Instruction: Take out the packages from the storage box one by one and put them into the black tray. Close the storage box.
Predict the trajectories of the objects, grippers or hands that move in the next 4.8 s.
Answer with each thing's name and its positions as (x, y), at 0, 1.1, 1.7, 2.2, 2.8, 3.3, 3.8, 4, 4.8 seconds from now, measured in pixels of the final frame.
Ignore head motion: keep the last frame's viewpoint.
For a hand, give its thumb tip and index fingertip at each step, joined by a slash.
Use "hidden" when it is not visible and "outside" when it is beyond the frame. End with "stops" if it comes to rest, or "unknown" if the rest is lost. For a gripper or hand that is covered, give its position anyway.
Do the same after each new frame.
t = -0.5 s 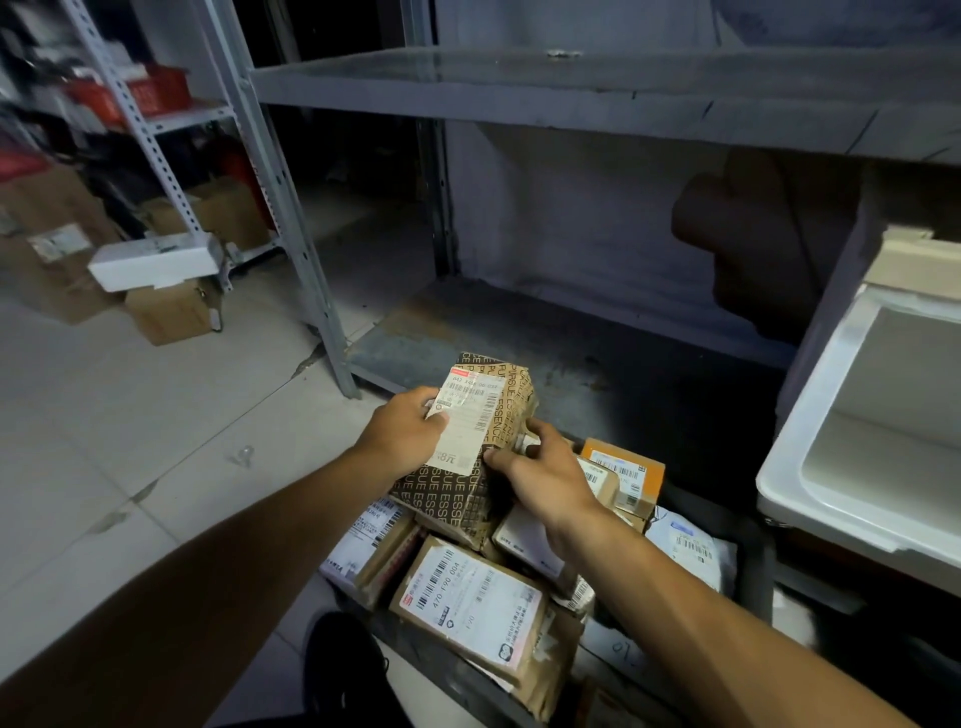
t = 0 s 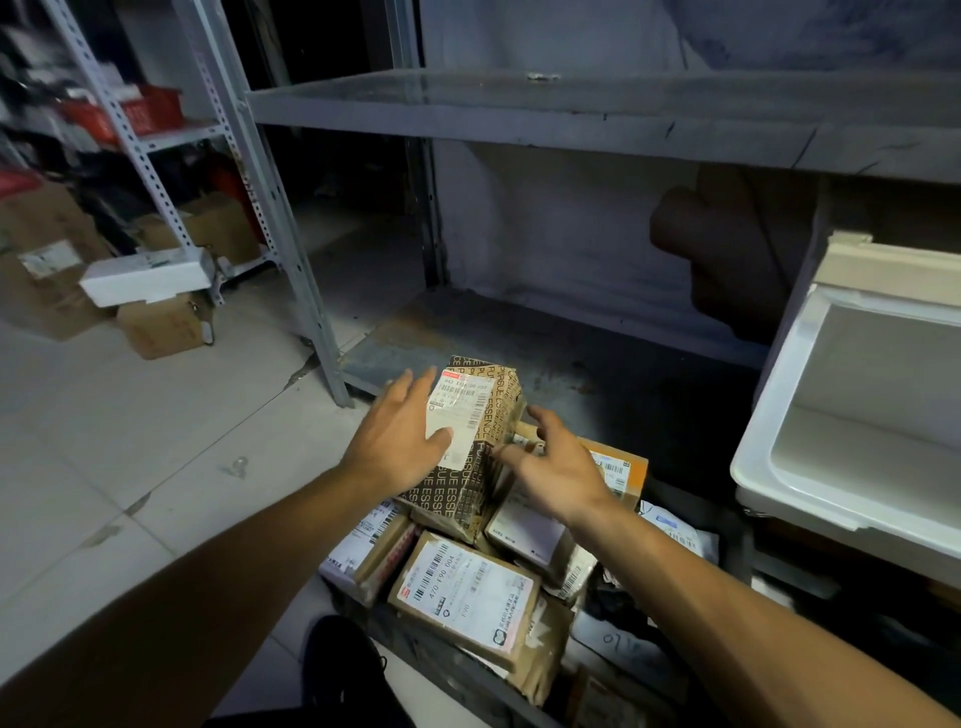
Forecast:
translucent ribbed storage box lid: (898, 305) (898, 305) outside outside outside outside outside outside outside
left hand: (450, 425)/(428, 360) (880, 498)/(881, 405) (913, 408)/(884, 371) (783, 326)/(817, 357) (871, 383)/(877, 385) (912, 408)/(902, 405) (843, 430)/(833, 434) (815, 447)/(791, 444) (806, 491)/(774, 445)
right hand: (498, 440)/(523, 398) outside outside outside outside outside outside outside outside

